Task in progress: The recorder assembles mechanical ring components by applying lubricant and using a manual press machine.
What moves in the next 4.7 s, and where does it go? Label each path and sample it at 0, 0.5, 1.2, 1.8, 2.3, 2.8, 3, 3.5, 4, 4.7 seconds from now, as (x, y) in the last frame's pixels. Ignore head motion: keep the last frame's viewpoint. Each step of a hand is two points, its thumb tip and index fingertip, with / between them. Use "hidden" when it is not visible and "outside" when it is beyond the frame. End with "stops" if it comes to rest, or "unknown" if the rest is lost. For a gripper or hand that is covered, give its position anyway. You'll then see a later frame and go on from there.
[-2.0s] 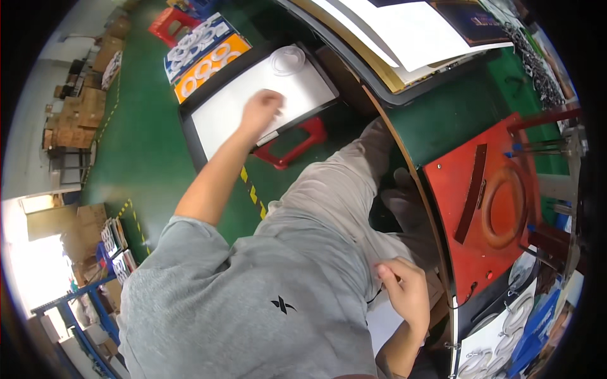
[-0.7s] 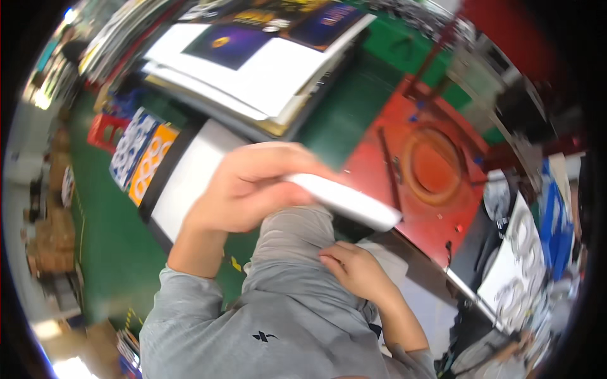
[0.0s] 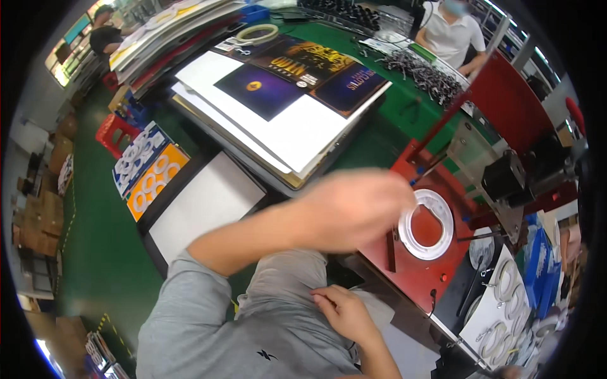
yellowish toothed ring with metal band: (256, 35) (258, 37) (276, 46) (328, 298) (342, 330) (358, 324) (372, 333) (388, 325) (392, 327) (406, 316)
white sheet with dark purple print: (283, 93) (283, 93) (300, 101) (420, 318) outside (398, 360) (423, 338) stops
left hand: (387, 209)/(405, 199) (261, 44)/(247, 39) (248, 37)/(248, 32) (330, 268)/(346, 255) (351, 309)/(359, 302) (353, 309)/(362, 300) (361, 317)/(374, 305) (355, 314)/(365, 299) (357, 297)/(365, 282) (362, 303)/(374, 285)
right hand: (319, 297)/(317, 293) (338, 148)/(361, 141) (343, 125)/(338, 117) outside outside outside (396, 351)/(400, 339) (399, 334)/(399, 332) (385, 352)/(403, 344) (435, 338)/(433, 320)

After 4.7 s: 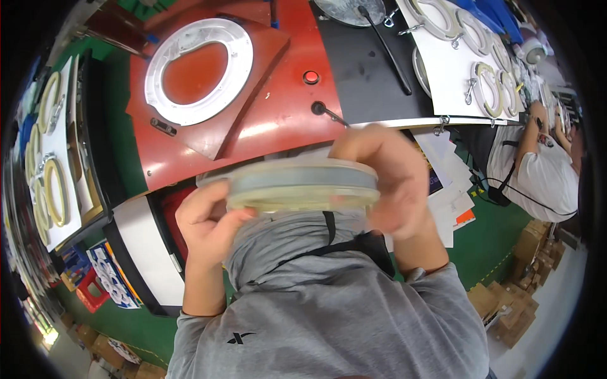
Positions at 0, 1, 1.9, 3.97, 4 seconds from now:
yellowish toothed ring with metal band: (303, 187) (258, 146) (255, 200) (262, 258) (257, 258)
thin black lubricant brush: (386, 52) (379, 5) (408, 29) (388, 39) (385, 37)
left hand: (252, 213)/(243, 181) (216, 181)/(207, 157) (191, 206)/(184, 180) (198, 240)/(160, 224) (197, 241)/(160, 224)
right hand: (369, 200)/(346, 162) (393, 27)/(403, 32) (423, 49)/(421, 54) (400, 59)/(402, 47) (400, 58)/(402, 46)

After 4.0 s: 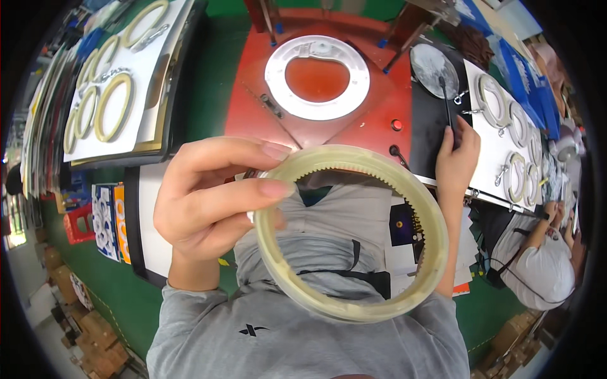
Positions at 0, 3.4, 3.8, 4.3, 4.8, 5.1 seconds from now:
yellowish toothed ring with metal band: (351, 233) (303, 49) (312, 59) stops
thin black lubricant brush: (448, 109) (419, 104) stops
left hand: (282, 210)/(276, 178) (350, 78)/(331, 57) (246, 87)/(242, 70) (226, 107)/(230, 99) (240, 101)/(236, 87) (307, 108)/(303, 95)

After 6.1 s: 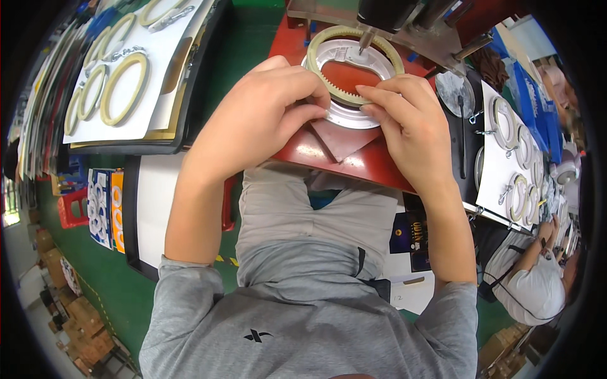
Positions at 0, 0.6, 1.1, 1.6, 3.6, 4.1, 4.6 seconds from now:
white plastic ring housing: (350, 83) (350, 83) (350, 83) (350, 83) (354, 86) (301, 76) (357, 153)
yellowish toothed ring with metal band: (355, 66) (354, 66) (354, 68) (351, 81) (355, 83) (301, 74) (358, 155)
left hand: (315, 111)/(317, 102) (307, 120)/(321, 107) (300, 124)/(321, 104) (298, 121)/(309, 101) (327, 65)/(317, 45) (348, 83)/(333, 62) (317, 191)/(322, 156)
right hand: (371, 109)/(368, 93) (374, 109)/(374, 94) (372, 114)/(373, 98) (357, 122)/(358, 108) (458, 96)/(485, 64) unknown

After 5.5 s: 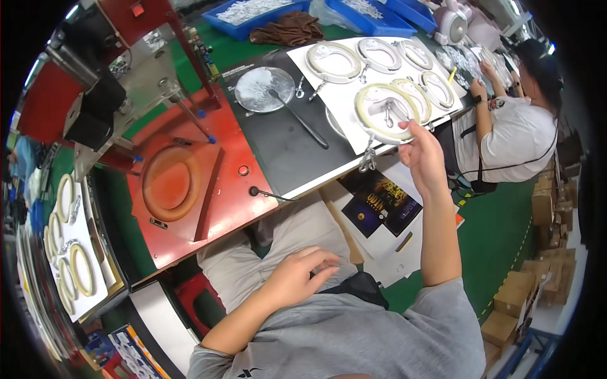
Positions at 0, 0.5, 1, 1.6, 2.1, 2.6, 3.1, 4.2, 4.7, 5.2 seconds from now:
white plastic ring housing: (387, 114) (374, 104) hidden hidden hidden hidden hidden hidden hidden hidden
yellowish toothed ring with metal band: (387, 114) (372, 104) hidden hidden hidden hidden hidden hidden hidden hidden
black tray with white liner: (163, 324) (163, 324) (163, 324) (171, 338) (142, 335) (144, 274) (135, 299) stops
left hand: (335, 273)/(337, 262) (296, 256)/(295, 250) (221, 263)/(227, 261) (205, 335)/(208, 325) (158, 324)/(165, 322) (155, 258)/(162, 259) (196, 254)/(199, 250) (231, 314)/(234, 313) (225, 309)/(229, 309) (248, 306)/(248, 306)
right hand: (414, 123)/(402, 126) (390, 111)/(393, 124) (347, 179)/(347, 181) (246, 269)/(251, 273) (241, 268)/(246, 270) (255, 255)/(260, 257) (249, 258)/(254, 259) (257, 265)/(258, 268) (260, 257)/(263, 261) (257, 258)/(260, 261)

